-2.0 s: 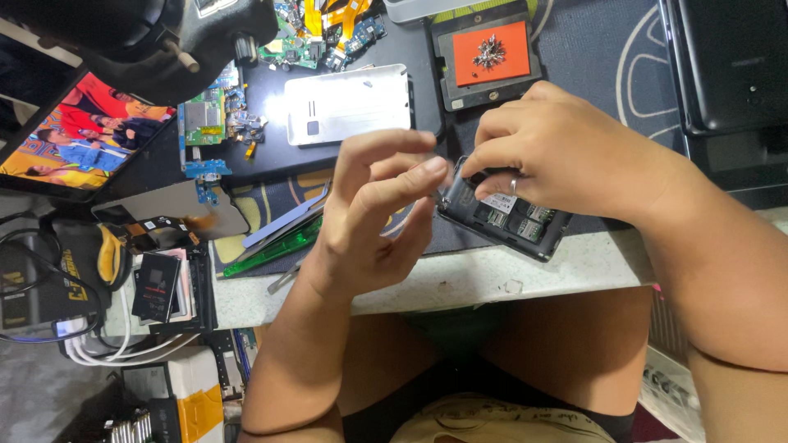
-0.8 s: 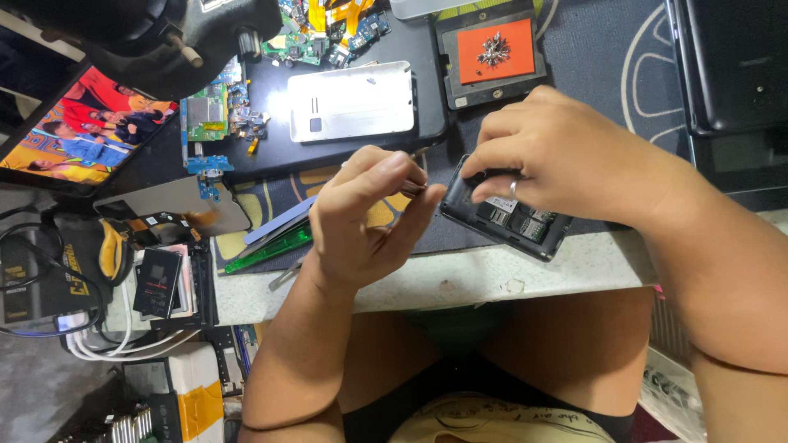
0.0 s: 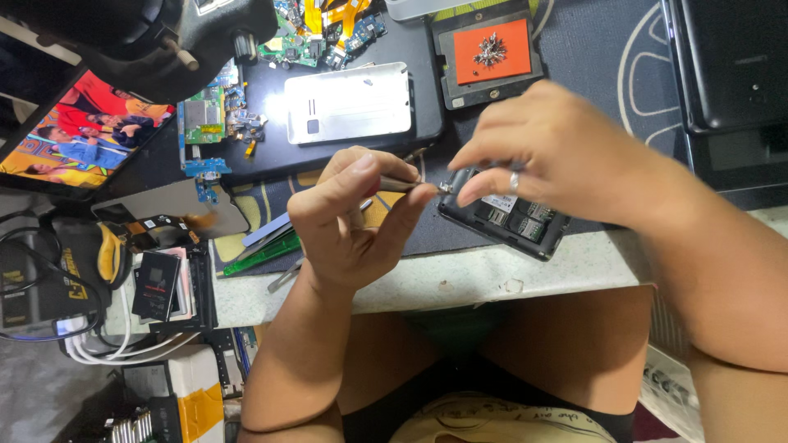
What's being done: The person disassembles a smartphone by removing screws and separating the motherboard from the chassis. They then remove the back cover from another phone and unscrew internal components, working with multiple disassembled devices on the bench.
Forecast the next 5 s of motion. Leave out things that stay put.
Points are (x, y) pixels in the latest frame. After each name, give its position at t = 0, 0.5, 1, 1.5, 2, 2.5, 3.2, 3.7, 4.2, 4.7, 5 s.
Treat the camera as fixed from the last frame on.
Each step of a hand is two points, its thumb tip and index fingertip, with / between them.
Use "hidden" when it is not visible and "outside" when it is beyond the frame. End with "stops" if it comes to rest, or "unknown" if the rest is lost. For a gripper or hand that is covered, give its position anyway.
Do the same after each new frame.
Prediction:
black phone without back cover: (506, 210) (497, 220) stops
silver precision screwdriver with red cap: (396, 185) (421, 172) (424, 175) (431, 178) (430, 176) (427, 177) (431, 177) (428, 175) stops
left hand: (430, 189)/(362, 165) (430, 176)/(406, 149) (436, 181)/(417, 147) (432, 182)/(426, 151) (438, 180)/(423, 145) (441, 182)/(423, 143) (450, 186)/(447, 154) (443, 182)/(442, 140) (445, 186)/(423, 155) (447, 179)/(422, 144) (437, 175)/(423, 145)
right hand: (466, 208)/(467, 170) (473, 231)/(462, 184) (473, 232)/(460, 185) (471, 233)/(458, 186) (469, 232)/(458, 187) (468, 230)/(463, 189) (466, 227)/(459, 192) (468, 225)/(459, 194) (469, 229)/(469, 191) stops

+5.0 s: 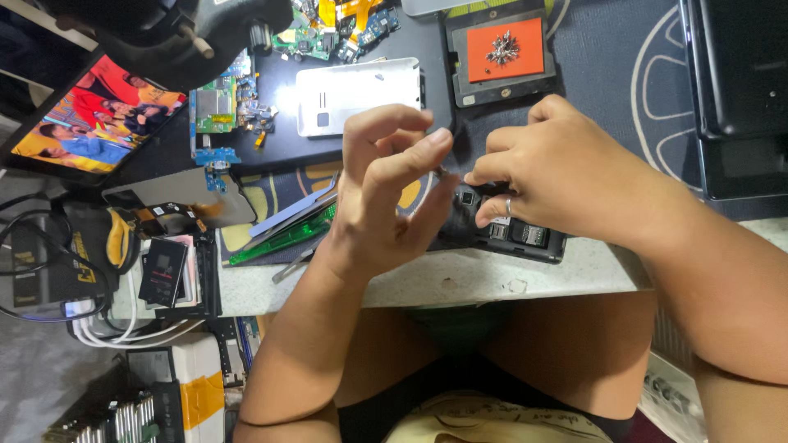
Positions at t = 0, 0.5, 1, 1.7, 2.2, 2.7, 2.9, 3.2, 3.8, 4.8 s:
black phone without back cover: (505, 223) (506, 221) (505, 221) (503, 221) (505, 221) (512, 221) (523, 221) (529, 191) (529, 197) (524, 198)
silver precision screwdriver with red cap: (440, 166) (441, 167) (439, 165) (406, 165) (403, 163) (411, 165) (418, 172) (389, 161) (392, 170) (458, 203)
left hand: (451, 169)/(440, 138) (449, 171)/(442, 137) (445, 165)/(437, 130) (430, 164)/(381, 128) (425, 164)/(373, 132) (441, 170)/(380, 145) (449, 173)/(388, 145) (414, 170)/(343, 153) (410, 163)/(359, 131) (485, 195)/(470, 206)
right hand: (481, 229)/(476, 187) (480, 227)/(471, 183) (481, 229)/(474, 184) (479, 224)/(475, 184) (484, 182)/(477, 176) (501, 218)/(509, 186) (505, 214)/(513, 186) (530, 164)/(538, 151) (541, 161)/(538, 143) (532, 174)/(523, 154)

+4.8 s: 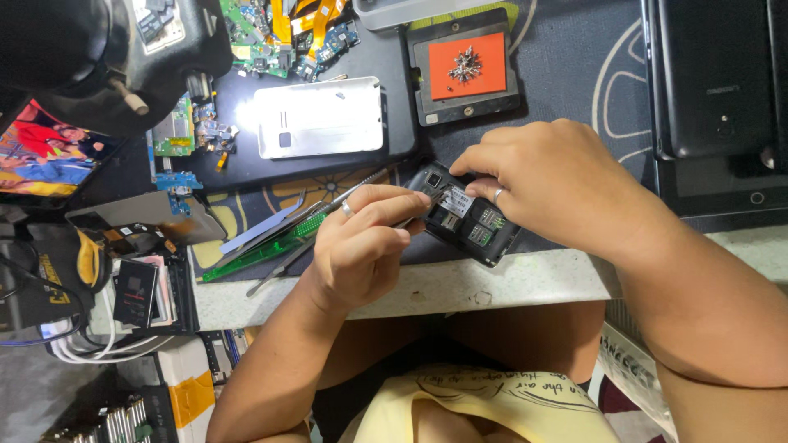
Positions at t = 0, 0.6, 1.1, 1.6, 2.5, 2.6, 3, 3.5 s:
black phone without back cover: (463, 214) (457, 215) (455, 212) (455, 214) (483, 188) stops
silver precision screwdriver with red cap: (401, 219) (368, 221) (344, 237) (352, 240) (338, 259) stops
left hand: (416, 218)/(395, 234) (378, 228)/(327, 208) (318, 260)/(319, 254) (343, 259)/(350, 249) (288, 268)/(259, 282) (242, 261)/(224, 272) (254, 263)/(248, 257) (262, 286)/(260, 272)
right hand: (470, 191)/(462, 170) (469, 191)/(461, 170) (456, 236)/(472, 170) (456, 255)/(451, 168) (481, 215)/(486, 177) stops

